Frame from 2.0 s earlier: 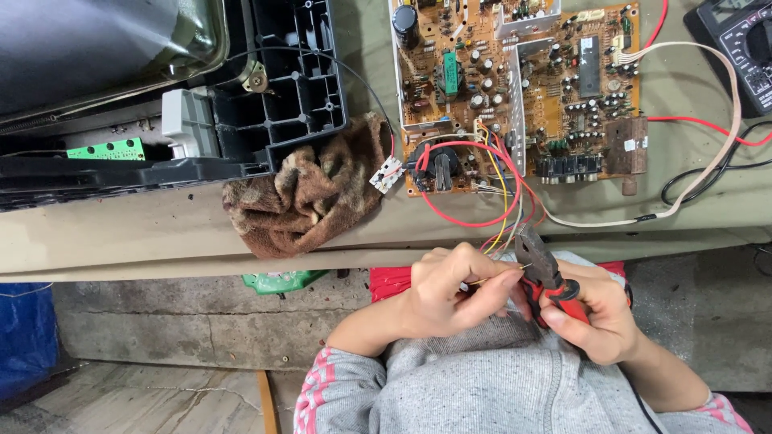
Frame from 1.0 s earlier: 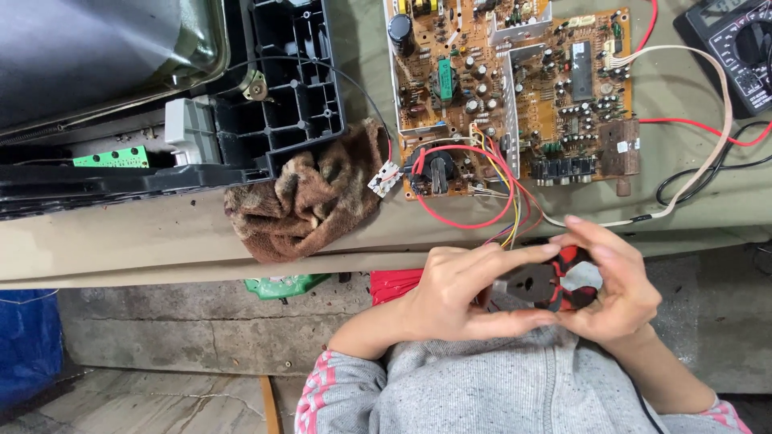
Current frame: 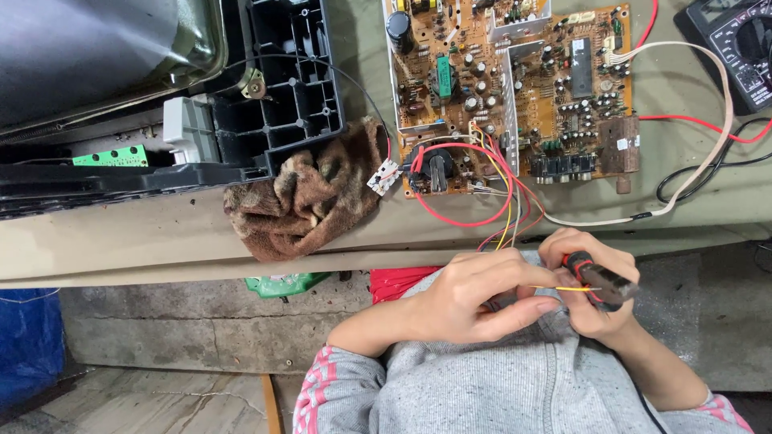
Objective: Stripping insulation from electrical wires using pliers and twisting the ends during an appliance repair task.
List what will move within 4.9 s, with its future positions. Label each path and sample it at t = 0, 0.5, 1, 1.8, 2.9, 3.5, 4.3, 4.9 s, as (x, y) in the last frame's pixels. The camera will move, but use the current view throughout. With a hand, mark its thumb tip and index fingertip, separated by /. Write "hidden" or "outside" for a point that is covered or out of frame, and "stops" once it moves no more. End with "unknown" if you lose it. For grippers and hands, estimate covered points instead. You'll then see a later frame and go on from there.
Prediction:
red and black pliers: (597, 278) (564, 282) (631, 228) (576, 269) (555, 272) (553, 276) (553, 280) (547, 275)
left hand: (549, 308)/(556, 285) (533, 284)/(540, 279) (523, 286)/(511, 286) (504, 269)/(500, 263) (513, 276)/(525, 259) (514, 273)/(525, 262) (517, 276)/(512, 271) (509, 272)/(501, 266)
right hand: (561, 273)/(553, 269) (530, 287)/(530, 276) (590, 233)/(569, 246) (559, 294)/(557, 316) (543, 315)/(510, 313) (538, 303)/(538, 311) (541, 297)/(536, 304) (541, 309)/(539, 319)

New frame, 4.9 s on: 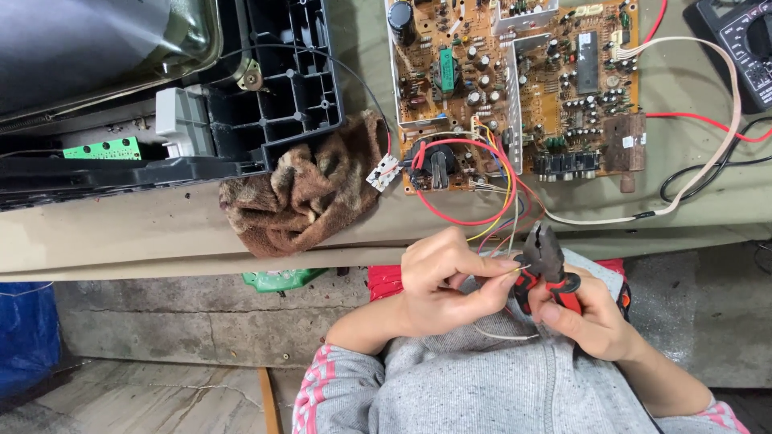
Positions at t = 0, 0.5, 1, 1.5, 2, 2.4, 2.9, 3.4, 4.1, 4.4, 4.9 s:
red and black pliers: (549, 274) (546, 276) (544, 276) (544, 281) (542, 282) (539, 281) (548, 294) (599, 273) (654, 301) (668, 275) (645, 288)
left hand: (511, 272)/(504, 267) (509, 264)/(501, 262) (509, 263)/(499, 263) (507, 268)/(491, 266) (508, 266)/(491, 269) (506, 266)/(495, 268) (514, 283)/(505, 281) (512, 279)/(511, 271) (515, 280)/(512, 269) (535, 296)/(532, 287) (444, 287)/(457, 261)
right hand: (542, 308)/(539, 319) (545, 318)/(514, 316) (542, 316)/(512, 315) (538, 320)/(507, 320) (538, 313)/(525, 318) (519, 313)/(519, 260) (521, 314)/(517, 305) (549, 292)/(540, 268) (562, 317)/(596, 292) (560, 300)/(604, 265) (568, 292)/(591, 277)

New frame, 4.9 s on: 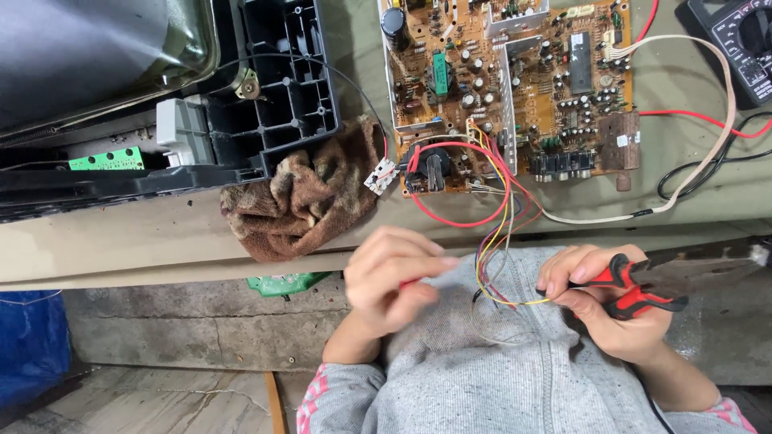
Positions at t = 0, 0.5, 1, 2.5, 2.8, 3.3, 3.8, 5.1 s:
red and black pliers: (639, 287) (674, 267) (690, 250) (661, 253) (658, 251) (624, 315) (563, 310) (565, 283)
bunch of thin multicolored wires: (492, 253) (502, 248) (512, 241) (508, 245) (507, 243) (508, 254) (490, 245) (503, 230)
left hand: (438, 290)/(451, 263) (472, 271)/(481, 265) (496, 290)/(501, 287) (475, 290)/(465, 285) (476, 284)/(471, 278) (513, 317)/(521, 299) (493, 288)/(493, 279) (520, 266)/(520, 256)
right hand: (564, 292)/(586, 277) (608, 268)/(629, 250) (626, 247)/(654, 229) (584, 259)/(607, 239) (588, 254)/(605, 234) (607, 331)/(558, 279) (550, 336)/(550, 317) (555, 328)/(541, 311)

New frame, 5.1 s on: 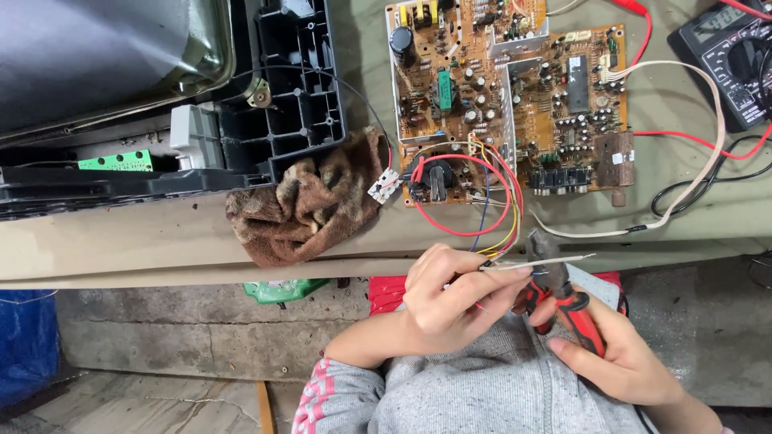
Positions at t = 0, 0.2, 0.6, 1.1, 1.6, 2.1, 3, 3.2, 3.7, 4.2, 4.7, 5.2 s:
red and black pliers: (562, 297) (562, 300) (561, 303) (564, 307) (563, 306) (563, 307) (578, 294) (579, 285) (582, 282) (582, 281) (641, 273) (626, 249)
bunch of thin multicolored wires: (503, 241) (501, 242) (498, 244) (501, 248) (500, 248) (500, 249) (498, 247) (506, 247) (516, 249) (530, 244) (536, 244) (516, 240)
left hand: (519, 277)/(519, 267) (520, 277)/(519, 268) (517, 276)/(513, 268) (524, 287)/(520, 280) (524, 287)/(520, 282) (526, 295)/(522, 287) (515, 291)/(511, 284) (520, 306)/(518, 298) (528, 311)/(531, 298) (503, 296)/(546, 260) (522, 305)/(549, 271) (500, 297)/(533, 278)
right hand: (552, 340)/(538, 324) (550, 340)/(537, 329) (546, 339)/(539, 335) (553, 339)/(550, 341) (554, 337)/(558, 343) (555, 331)/(556, 333) (559, 326)/(562, 332) (558, 322)/(567, 336) (557, 324)/(569, 334) (557, 322)/(564, 323) (583, 313)/(595, 309) (596, 297)/(619, 302)

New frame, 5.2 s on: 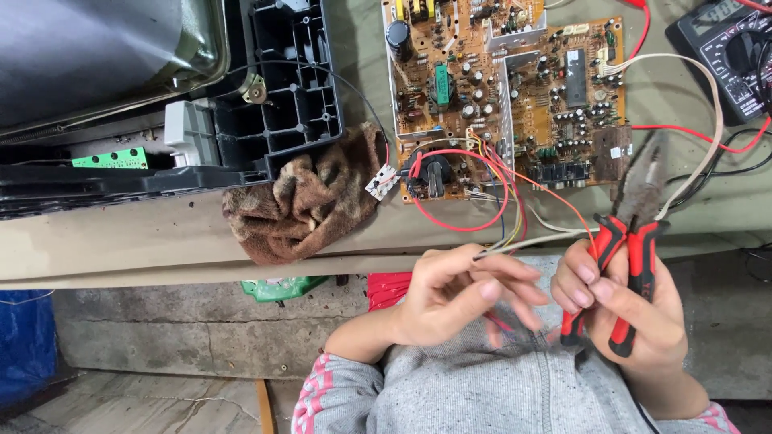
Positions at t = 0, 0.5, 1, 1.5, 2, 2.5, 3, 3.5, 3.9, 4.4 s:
red and black pliers: (627, 241) (619, 230) (584, 252) (570, 281) (579, 279) (580, 278) (573, 284) (578, 285) (575, 288) (581, 311)
bunch of thin multicolored wires: (516, 233) (512, 239) (494, 236) (484, 239) (481, 237) (479, 238) (480, 235) stops
left hand: (500, 290)/(534, 271) (561, 349)/(588, 329) (485, 274)/(494, 264) (494, 274)/(496, 270) (494, 271)/(495, 265) (490, 273)/(493, 260) (491, 278)/(494, 263) (491, 276)/(495, 264) (470, 266)/(488, 256) (473, 279)/(495, 262)
right hand: (597, 289)/(620, 294) (597, 276)/(620, 282) (570, 297)/(562, 294) (576, 282)/(588, 288) (588, 296)/(601, 288) (579, 260)/(606, 282) (589, 309)/(606, 285) (597, 313)/(617, 283) (588, 293)/(579, 263) (585, 337)/(564, 335)

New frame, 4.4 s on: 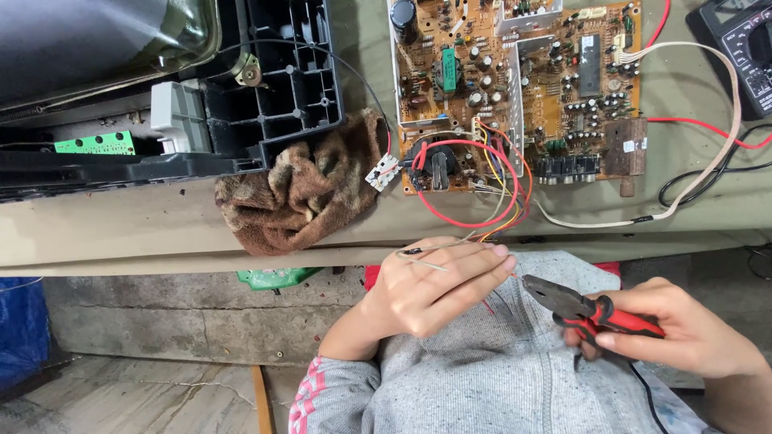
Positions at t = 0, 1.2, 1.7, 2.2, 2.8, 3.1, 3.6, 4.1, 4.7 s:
red and black pliers: (591, 313) (579, 351) (559, 345) (556, 280) (533, 280) (574, 303) (595, 273) (595, 276) (595, 281)
bunch of thin multicolored wires: (495, 231) (511, 229) (500, 220) (497, 213) (497, 223) (487, 232) stops
left hand: (484, 283)/(507, 265) (515, 286)/(539, 283) (489, 247)/(497, 237) (497, 233)/(485, 221) (511, 247)/(512, 238) (470, 252)/(478, 252) (492, 272)/(499, 265) (490, 270)/(492, 269) (492, 272)/(495, 273)
right hand: (595, 341)/(572, 337) (608, 346)/(520, 343) (589, 351)/(578, 321) (632, 398)/(642, 367) (529, 301)/(548, 288) (578, 338)/(571, 316) (599, 296)/(614, 283) (595, 303)/(609, 281) (602, 313)/(620, 287)

